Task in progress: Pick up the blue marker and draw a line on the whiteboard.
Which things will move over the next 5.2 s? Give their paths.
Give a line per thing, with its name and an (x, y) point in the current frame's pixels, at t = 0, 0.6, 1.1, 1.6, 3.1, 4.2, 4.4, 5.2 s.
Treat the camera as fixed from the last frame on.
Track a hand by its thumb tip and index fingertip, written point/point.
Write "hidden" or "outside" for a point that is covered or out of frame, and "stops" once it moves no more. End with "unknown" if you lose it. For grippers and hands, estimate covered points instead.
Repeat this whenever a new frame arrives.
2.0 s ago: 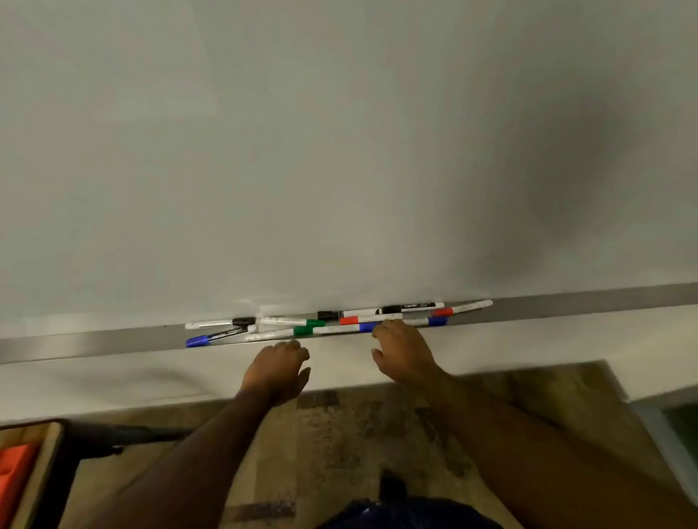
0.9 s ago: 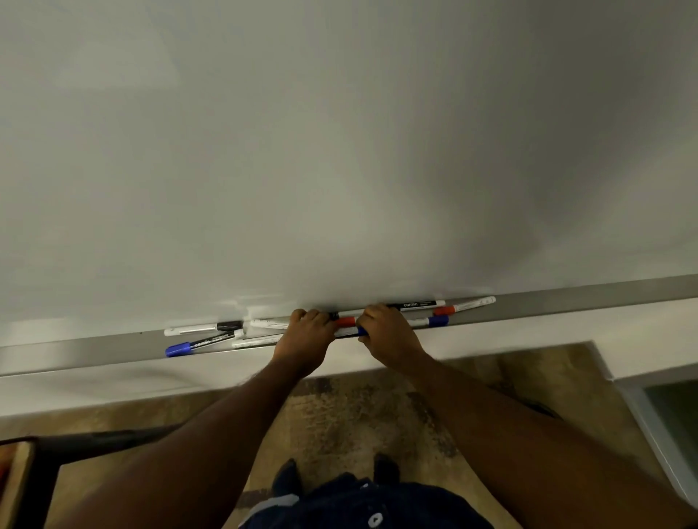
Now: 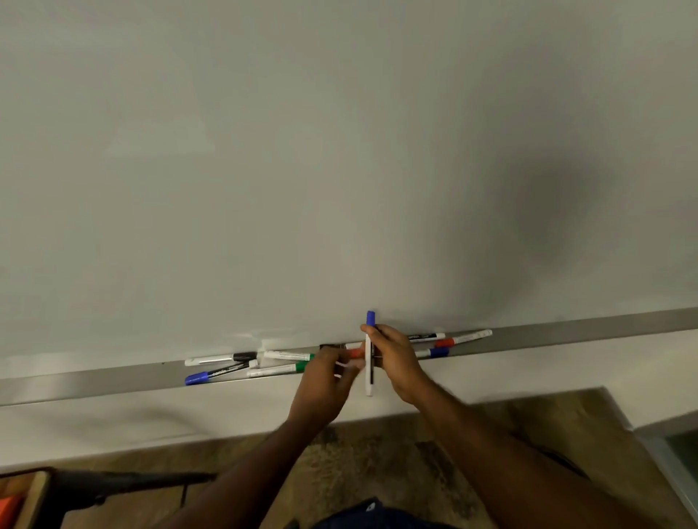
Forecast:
blue whiteboard marker: (370, 352) (370, 348) (378, 355) (397, 343) (388, 33) (428, 86) (416, 126) (427, 190)
blue marker cap: (371, 319) (356, 335) (334, 336) (343, 357) hidden hidden hidden hidden
left hand: (359, 357)/(358, 358) (348, 321)/(355, 332) (330, 332)/(334, 335) (340, 359)/(342, 351) (285, 20)/outside outside outside (323, 114)/(275, 8)
right hand: (367, 328)/(359, 332) (354, 341)/(347, 336) (362, 348)/(360, 339) (384, 338)/(383, 329) (377, 17)/outside (410, 88)/(417, 37) (407, 122)/(408, 85) (418, 186)/(417, 158)

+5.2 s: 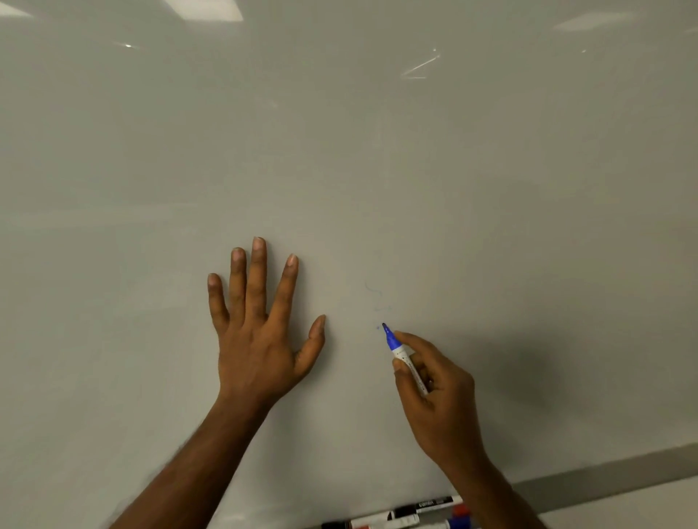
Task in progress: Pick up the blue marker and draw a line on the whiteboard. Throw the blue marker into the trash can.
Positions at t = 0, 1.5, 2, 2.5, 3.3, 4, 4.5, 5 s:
blue whiteboard marker: (407, 361) (415, 368) (411, 392) (406, 496) outside outside outside outside
left hand: (318, 309)/(284, 253) (341, 378)/(315, 323) (353, 407)/(331, 358) outside outside outside outside outside
right hand: (399, 358)/(395, 336) (406, 369)/(406, 349) (399, 392)/(402, 371) (397, 496)/(396, 480) outside outside outside outside

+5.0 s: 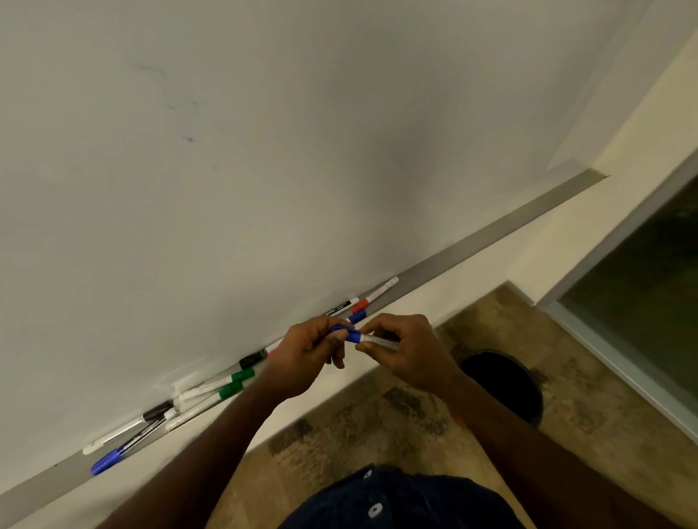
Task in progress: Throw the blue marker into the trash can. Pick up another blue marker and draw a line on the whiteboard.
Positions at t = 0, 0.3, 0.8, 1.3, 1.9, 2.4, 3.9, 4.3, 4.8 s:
blue whiteboard marker: (370, 340) (392, 354) (504, 397) (529, 375) hidden hidden hidden hidden hidden
blue marker cap: (342, 333) (380, 342) (502, 377) (534, 360) hidden hidden hidden hidden hidden
blue whiteboard marker: (351, 320) (351, 320) (351, 320) (351, 320) (351, 320) (351, 320) (319, 319) (327, 321) (321, 335)
blue marker cap: (358, 316) (358, 316) (358, 316) (358, 316) (358, 316) (358, 316) hidden (305, 336) hidden
left hand: (338, 332)/(352, 332) (365, 341)/(370, 335) (442, 376)/(423, 366) (475, 361)/(452, 354) (430, 387)/(420, 354) (376, 383)/(362, 357) (283, 360)/(281, 351) (309, 339)/(314, 332) (305, 349)/(303, 362)
right hand: (356, 345)/(359, 332) (390, 357)/(390, 342) (502, 399)/(504, 401) (538, 376)/(549, 363) (500, 406)/(519, 373) (429, 392)/(434, 351) (322, 329)/(327, 328) (312, 330)/(307, 340) (309, 343)/(302, 354)

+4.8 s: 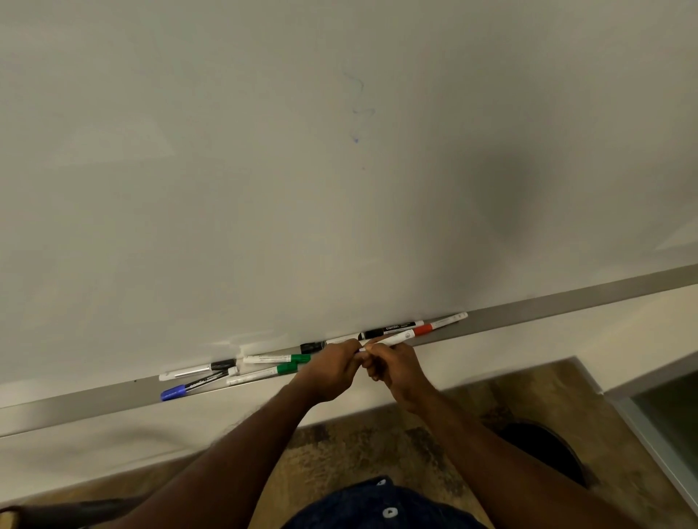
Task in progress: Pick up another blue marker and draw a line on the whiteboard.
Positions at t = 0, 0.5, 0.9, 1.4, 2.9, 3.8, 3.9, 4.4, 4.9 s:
blue whiteboard marker: (384, 342) (400, 339) (408, 333) (409, 314) (368, 120) (378, 103) (378, 28) (336, 147) (369, 206)
left hand: (365, 351)/(360, 363) (344, 353)/(347, 350) (341, 356)/(341, 349) (353, 341)/(345, 328) (305, 67)/outside (292, 137)/(250, 48) (283, 130)/(237, 40) (289, 165)/(247, 84) (304, 210)/(269, 140)
right hand: (370, 347)/(360, 355) (386, 340)/(380, 344) (393, 335)/(390, 338) (391, 315)/(390, 314) (357, 116)/(355, 64) (348, 92)/(349, 42) (353, 12)/outside (321, 143)/(321, 84) (350, 205)/(364, 153)

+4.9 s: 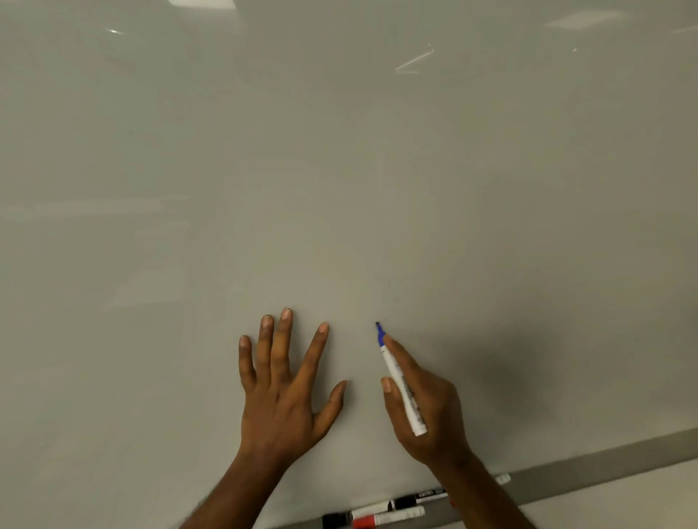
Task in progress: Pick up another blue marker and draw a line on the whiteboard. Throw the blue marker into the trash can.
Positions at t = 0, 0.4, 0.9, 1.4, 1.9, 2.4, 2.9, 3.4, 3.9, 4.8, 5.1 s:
blue whiteboard marker: (400, 380) (420, 381) (433, 484) outside outside outside outside outside outside outside outside
blue marker cap: hidden outside outside outside outside (399, 528) outside outside outside outside outside
left hand: (340, 377)/(316, 322) (347, 381)/(324, 328) (363, 501)/(368, 459) outside outside outside/(392, 527) outside outside outside outside outside
right hand: (383, 377)/(393, 334) (406, 373)/(405, 342) (410, 473)/(412, 454) outside/(426, 519) outside outside outside outside outside outside outside

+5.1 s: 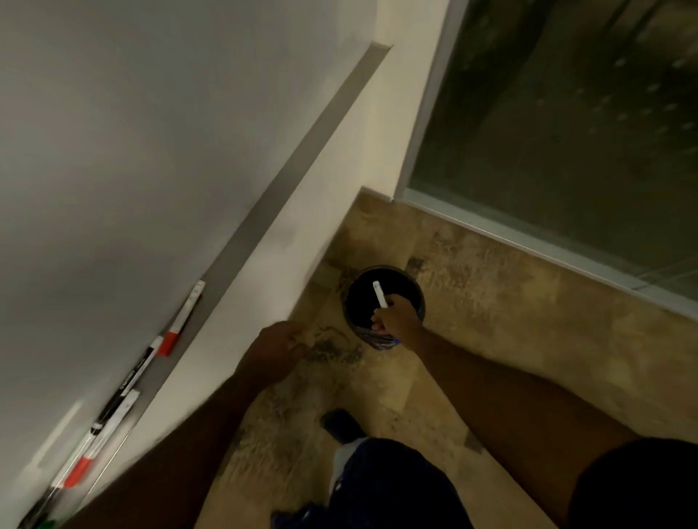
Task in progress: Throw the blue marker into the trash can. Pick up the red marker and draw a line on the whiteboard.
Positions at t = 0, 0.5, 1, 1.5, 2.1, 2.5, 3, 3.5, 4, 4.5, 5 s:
red whiteboard marker: (103, 438) (103, 438) (103, 438) (103, 438) (103, 438) (103, 438) (107, 451) (77, 487) (119, 437) (118, 425) (62, 433)
red marker cap: (77, 472) (77, 472) (77, 472) (77, 472) (77, 472) (77, 472) (90, 473) (59, 506) (76, 486) (90, 469) (83, 482)
left hand: (307, 345)/(303, 333) (325, 346)/(316, 329) (256, 422)/(237, 383) (190, 476)/(156, 436) (117, 492)/(73, 459) (106, 504)/(76, 467) (73, 517)/(39, 493) (19, 502)/(33, 503) (4, 501)/(10, 499) (76, 481)/(97, 468) (77, 478)/(66, 461)
right hand: (377, 313)/(377, 311) (394, 321)/(399, 299) (339, 376)/(332, 345) (248, 418)/(218, 381) (140, 454)/(96, 429) (128, 456)/(95, 432) (101, 460)/(106, 434) (64, 508)/(62, 489) (86, 457)/(113, 435) (111, 434)/(100, 417) (47, 442)/(37, 432)

